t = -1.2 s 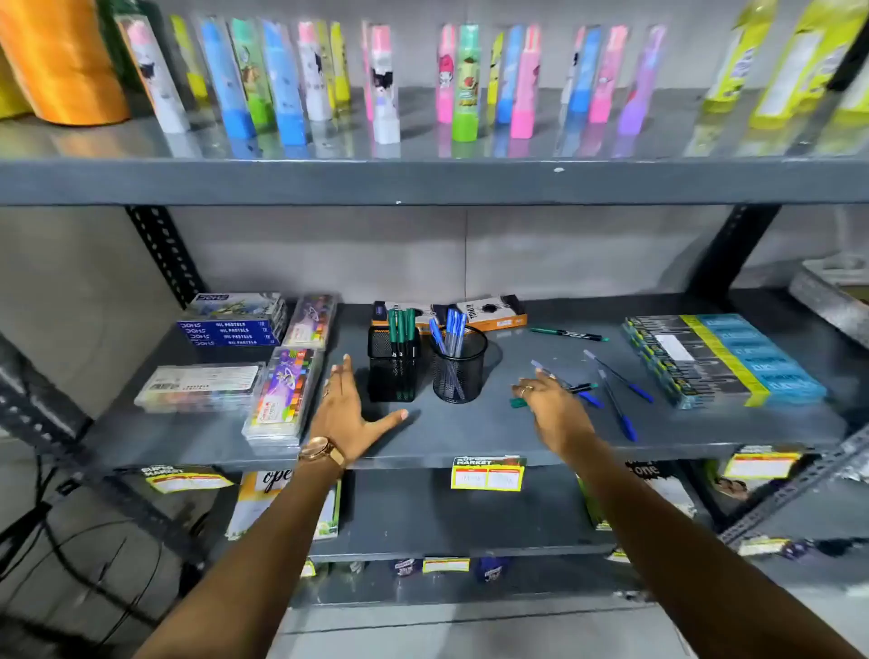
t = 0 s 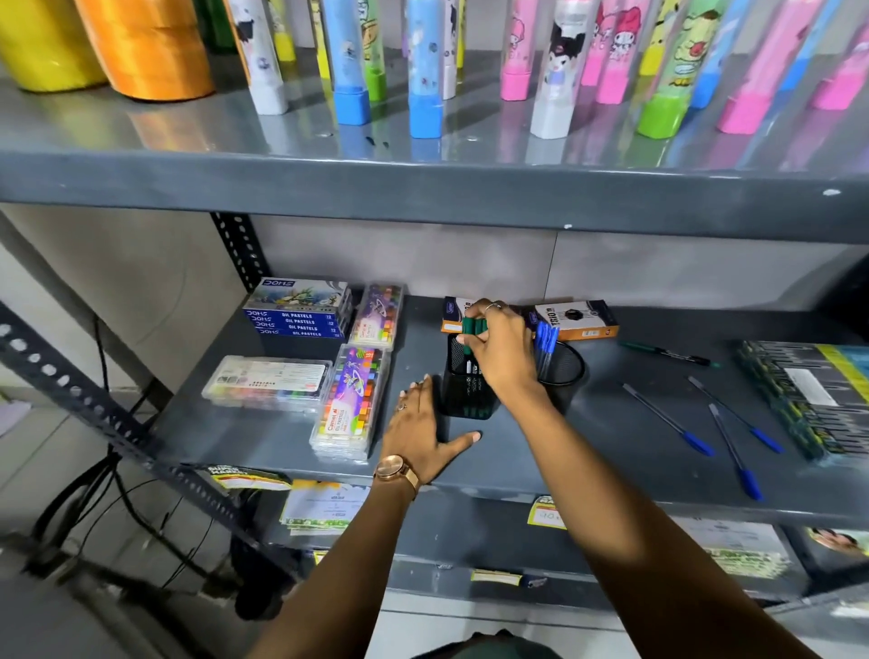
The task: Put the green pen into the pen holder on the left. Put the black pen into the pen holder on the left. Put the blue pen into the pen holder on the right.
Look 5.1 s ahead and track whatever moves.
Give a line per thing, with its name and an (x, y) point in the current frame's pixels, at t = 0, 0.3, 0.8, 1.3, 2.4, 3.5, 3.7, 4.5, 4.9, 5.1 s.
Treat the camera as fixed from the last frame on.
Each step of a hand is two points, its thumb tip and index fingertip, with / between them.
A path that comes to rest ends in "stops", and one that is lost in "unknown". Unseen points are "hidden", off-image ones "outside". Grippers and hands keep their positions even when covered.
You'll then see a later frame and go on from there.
green-capped black pen: (669, 355) (669, 355) (672, 352) (648, 292) hidden hidden hidden hidden hidden hidden
blue ballpoint pen: (668, 419) (668, 419) (668, 419) (668, 419) (668, 419) (630, 317) (569, 353) hidden hidden hidden
blue ballpoint pen: (735, 451) (735, 451) (735, 451) (735, 451) (735, 451) (735, 451) (735, 451) (735, 451) (724, 449) (699, 411)
right hand: (462, 338)/(467, 315) (465, 321)/(484, 303) (654, 350)/(645, 345) (652, 301)/(646, 280) (492, 322)/(506, 308) (655, 310)/(686, 290) (577, 327)/(592, 312) (682, 424)/(713, 414) (732, 481)/(764, 490) (726, 409)/(734, 410)

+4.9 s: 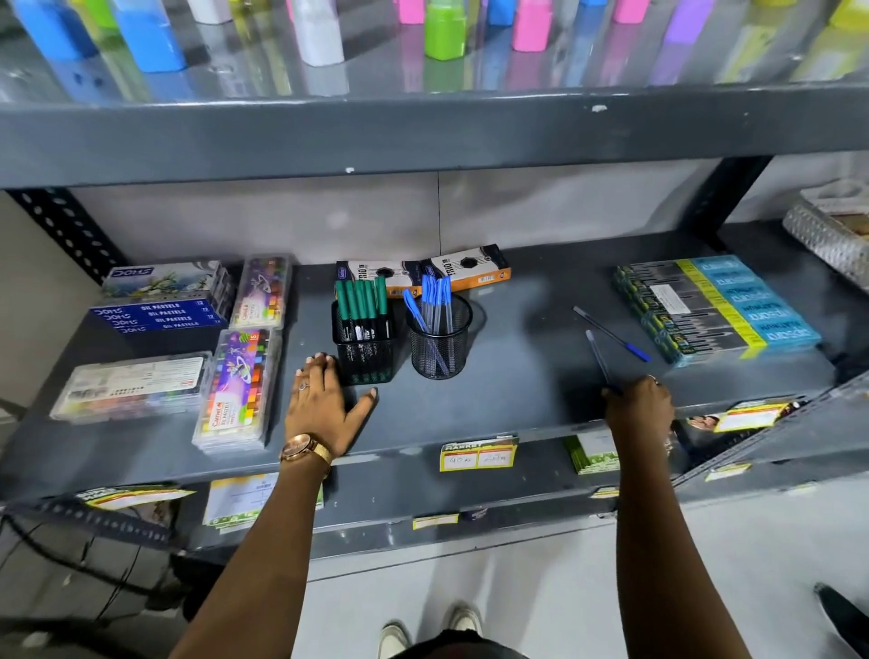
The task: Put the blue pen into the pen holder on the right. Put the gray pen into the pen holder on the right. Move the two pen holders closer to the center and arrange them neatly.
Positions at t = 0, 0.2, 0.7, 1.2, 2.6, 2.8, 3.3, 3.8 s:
blue ballpoint pen: (602, 367) (574, 338) (462, 297) hidden hidden hidden hidden hidden
blue ballpoint pen: (612, 334) (612, 334) (612, 334) (612, 334) (467, 277) (444, 315) hidden hidden
left hand: (372, 390)/(329, 358) (371, 389)/(327, 357) (372, 387)/(327, 355) (372, 387)/(327, 354) (372, 388)/(327, 355) (372, 386)/(327, 354) (380, 383)/(326, 351) (402, 358)/(340, 324)
right hand: (608, 394)/(634, 396) (594, 333)/(602, 331) (488, 259)/(481, 242) (476, 294)/(485, 267) (480, 237)/(502, 206) (445, 282)/(460, 266) (436, 298)/(467, 268) (412, 354)/(461, 313)

